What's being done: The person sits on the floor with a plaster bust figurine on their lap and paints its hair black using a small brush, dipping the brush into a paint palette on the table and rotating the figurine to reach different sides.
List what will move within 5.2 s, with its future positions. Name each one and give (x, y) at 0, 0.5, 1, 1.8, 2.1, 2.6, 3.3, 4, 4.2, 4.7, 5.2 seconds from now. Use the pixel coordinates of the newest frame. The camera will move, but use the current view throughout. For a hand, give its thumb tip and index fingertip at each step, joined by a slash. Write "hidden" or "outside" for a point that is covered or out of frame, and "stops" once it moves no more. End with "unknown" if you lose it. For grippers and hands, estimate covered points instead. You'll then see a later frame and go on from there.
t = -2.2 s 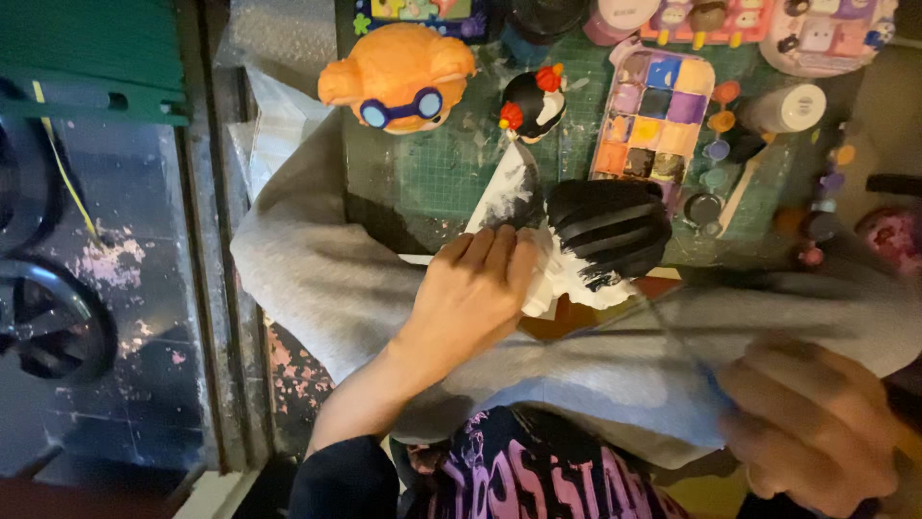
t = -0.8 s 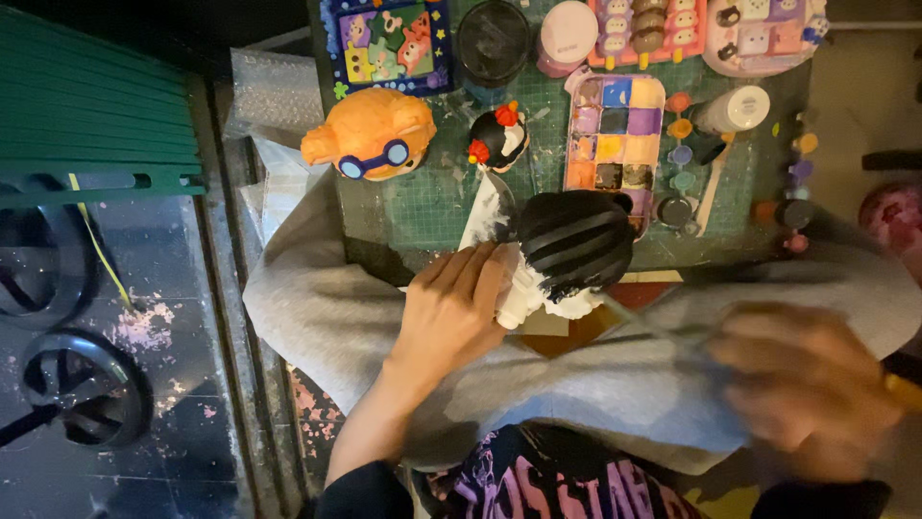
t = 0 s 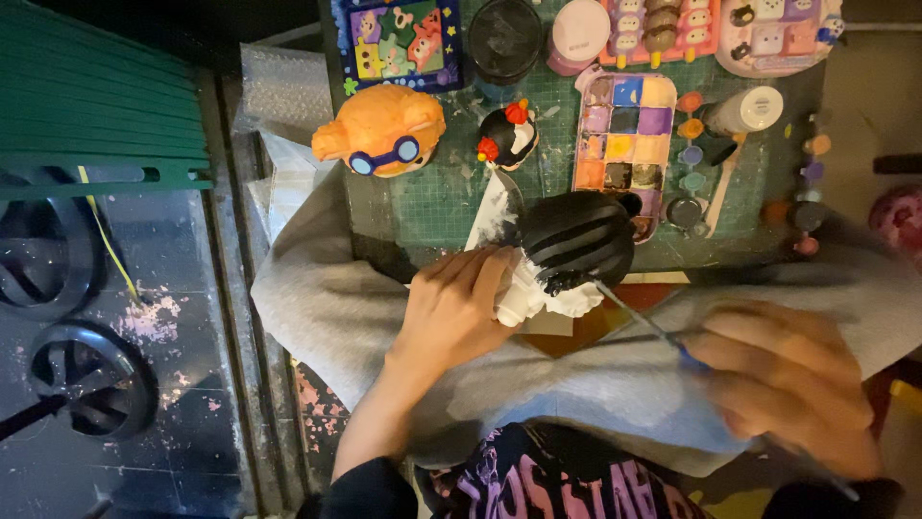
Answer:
small blue-handled paintbrush: (697, 363) (659, 383) (742, 351) (729, 362) (738, 359) (744, 361) (722, 354) (742, 316) (755, 324) (720, 352) (739, 353)
right hand: (702, 411)/(718, 374) (660, 412)/(668, 374) (774, 381)/(757, 356) (743, 391)/(745, 373) (767, 385)/(755, 363) (768, 390)/(763, 369) (745, 402)/(742, 361) (798, 337)/(759, 302) (785, 316)/(774, 311) (763, 392)/(745, 354) (747, 386)/(744, 347)

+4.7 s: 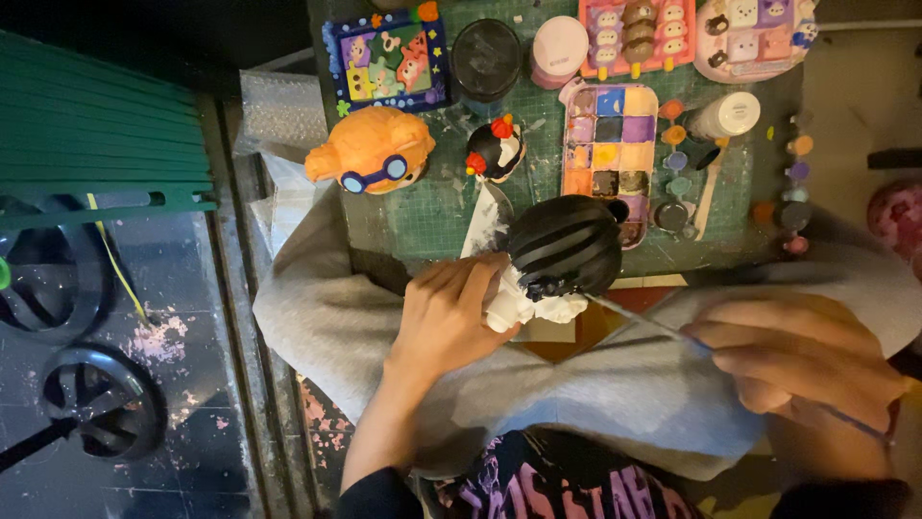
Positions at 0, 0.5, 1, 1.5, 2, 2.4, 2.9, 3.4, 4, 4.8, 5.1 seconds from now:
white plaster figurine with black hair: (533, 270) (533, 268) (535, 269) (535, 268) (540, 268) (550, 271) (558, 262) (556, 258) (552, 261) (554, 271) (554, 268)
small blue-handled paintbrush: (715, 352) (731, 352) (743, 318) (753, 318) (743, 331) (728, 363) (785, 322) (784, 322) (768, 329) (765, 342) (741, 347)
left hand: (513, 309)/(499, 259) (514, 308)/(499, 259) (512, 309)/(499, 257) (516, 310)/(502, 259) (517, 305)/(507, 256) (506, 297)/(503, 256) (509, 281)/(509, 246) (501, 274)/(502, 232) (495, 288)/(494, 245) (496, 317)/(496, 325) (488, 307)/(489, 313)
right hand: (759, 390)/(738, 353) (740, 385)/(736, 346) (812, 335)/(774, 310) (788, 318)/(776, 315) (811, 350)/(768, 324) (800, 378)/(760, 342) (886, 360)/(835, 326) (799, 338)/(800, 308) (788, 343)/(778, 333) (789, 372)/(792, 341) (757, 367)/(762, 348)

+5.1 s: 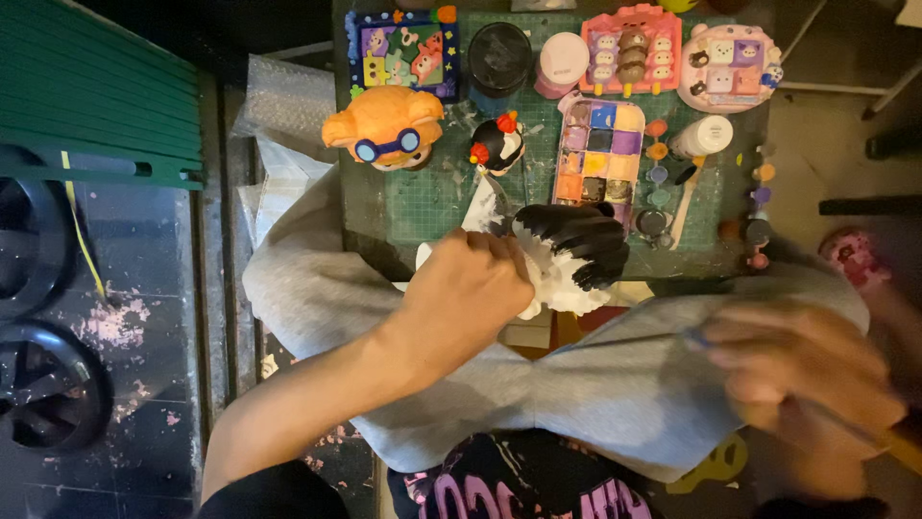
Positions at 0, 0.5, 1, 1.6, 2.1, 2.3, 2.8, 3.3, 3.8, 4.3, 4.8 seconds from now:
white plaster figurine with black hair: (542, 262) (544, 274) (541, 277) (543, 282) (544, 282) (544, 282) (545, 277) (545, 277) (538, 273) (562, 269) (553, 265)
small blue-handled paintbrush: (709, 340) (736, 336) (697, 368) (677, 363) (674, 354) (677, 332) (707, 309) (692, 303) (686, 292) (728, 288) (720, 306)
left hand: (476, 295)/(477, 301) (489, 300)/(504, 253) (489, 295)/(492, 279) (497, 311)/(512, 308) (495, 313)/(511, 306) (500, 307)/(514, 305) (494, 319)/(509, 319) (495, 318)/(505, 325) (503, 327)/(507, 327) (506, 288)/(515, 231) (495, 286)/(505, 226)
right hand: (723, 358)/(728, 343) (770, 344)/(758, 326) (705, 422)/(708, 373) (649, 372)/(667, 336) (636, 361)/(656, 326) (653, 333)/(669, 316) (679, 286)/(694, 283) (669, 288)/(685, 289) (685, 277)/(690, 285) (794, 285)/(762, 291) (757, 312)/(741, 300)

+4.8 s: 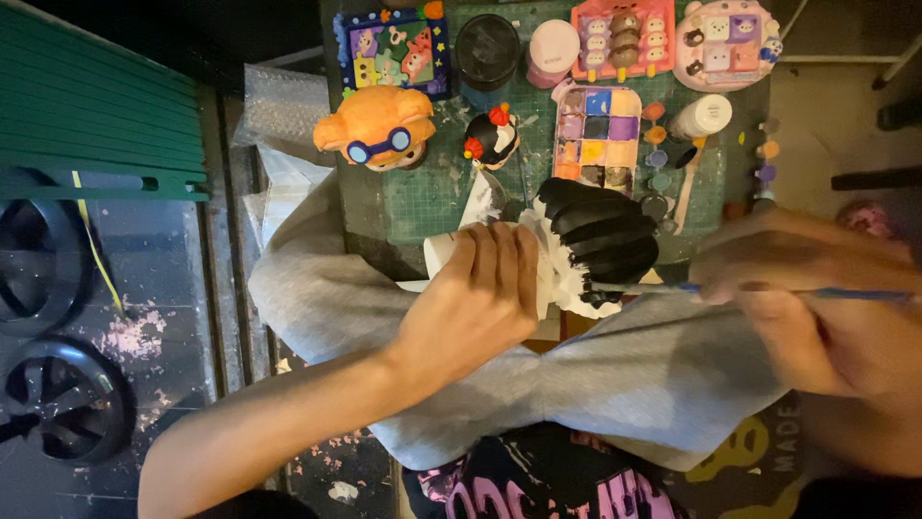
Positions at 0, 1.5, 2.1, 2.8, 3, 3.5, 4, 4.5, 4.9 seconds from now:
white plaster figurine with black hair: (553, 257) (557, 265) (556, 276) stops
small blue-handled paintbrush: (723, 290) (776, 326) (725, 367) (685, 362) (690, 351) (711, 252) (720, 306) (680, 345) (709, 307)
left hand: (496, 281)/(503, 220) (505, 273)/(515, 233) (518, 326)/(522, 256) (516, 324)/(522, 254) (516, 324)/(522, 256) (518, 331)/(524, 266) stops
right hand: (761, 294)/(745, 282) (883, 319)/(821, 310) (746, 421)/(728, 378) (708, 425)/(695, 365) (704, 416)/(698, 358) (767, 237)/(731, 231) (736, 324)/(730, 289) (681, 398)/(683, 343) (704, 314)/(692, 289)

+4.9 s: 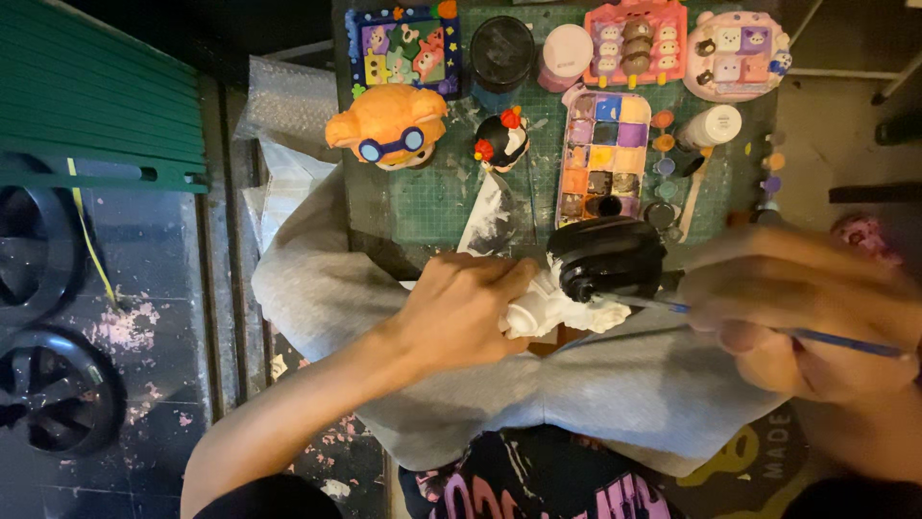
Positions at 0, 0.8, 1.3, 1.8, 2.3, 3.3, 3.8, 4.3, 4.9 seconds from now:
white plaster figurine with black hair: (558, 285) (557, 286) (554, 284) (546, 283) (527, 335) (538, 327) (531, 322) (528, 322) (548, 315)
small blue-handled paintbrush: (720, 317) (718, 331) (748, 339) (675, 362) (680, 209) (642, 230) (640, 228) (757, 228) (713, 337)
left hand: (520, 333)/(527, 270) (522, 338)/(527, 273) (514, 333)/(518, 271) (508, 310)/(508, 254) (498, 367)/(488, 340) (493, 328)/(500, 307) (488, 325)/(499, 297) (480, 323)/(499, 289) (510, 321)/(528, 273)
right hand: (716, 324)/(704, 299) (669, 345)/(666, 298) (767, 366)/(773, 345) (690, 376)/(688, 353) (701, 199)/(688, 205) (635, 227)/(648, 221) (632, 225)/(641, 218) (832, 204)/(786, 237) (765, 334)/(730, 333)

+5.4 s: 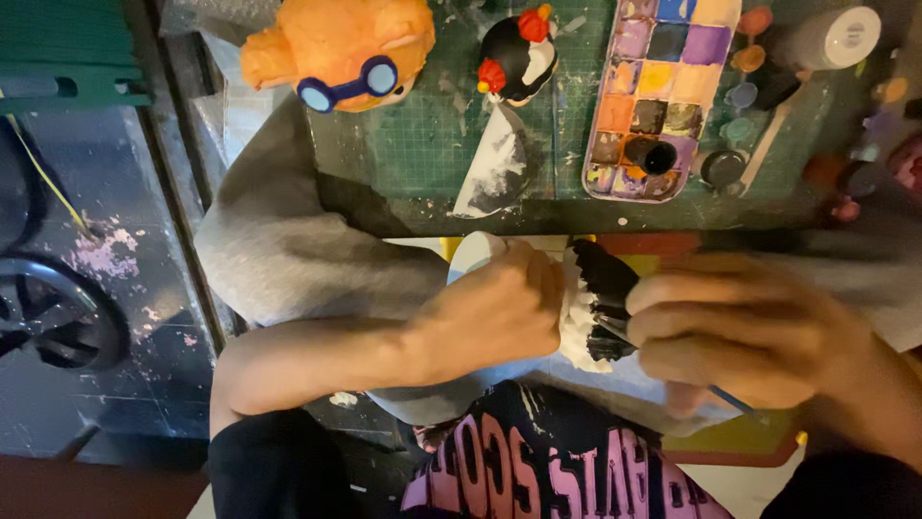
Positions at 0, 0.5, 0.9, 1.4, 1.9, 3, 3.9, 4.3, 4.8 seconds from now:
white plaster figurine with black hair: (562, 300) (559, 291) (563, 289) (564, 286) (564, 287) (572, 277) (593, 235) (592, 243) (617, 250)
small blue-handled paintbrush: (666, 360) (664, 334) (686, 340) (675, 328) (654, 319) (864, 235) (694, 379) (721, 379) (766, 390)
left hand: (502, 315)/(497, 307) (511, 294)/(519, 272) (509, 297)/(505, 294) (517, 300)/(512, 296) (510, 302)/(505, 301) (514, 279)/(525, 252) (509, 240)/(565, 236) (563, 261)/(599, 246) (610, 270)/(685, 245)
right hand: (657, 407)/(656, 351) (648, 359)/(658, 328) (643, 365)/(652, 321) (648, 355)/(662, 325) (644, 327)/(652, 320) outside/(907, 205) (606, 380)/(652, 408) (732, 464)/(743, 423) (751, 480)/(757, 435)

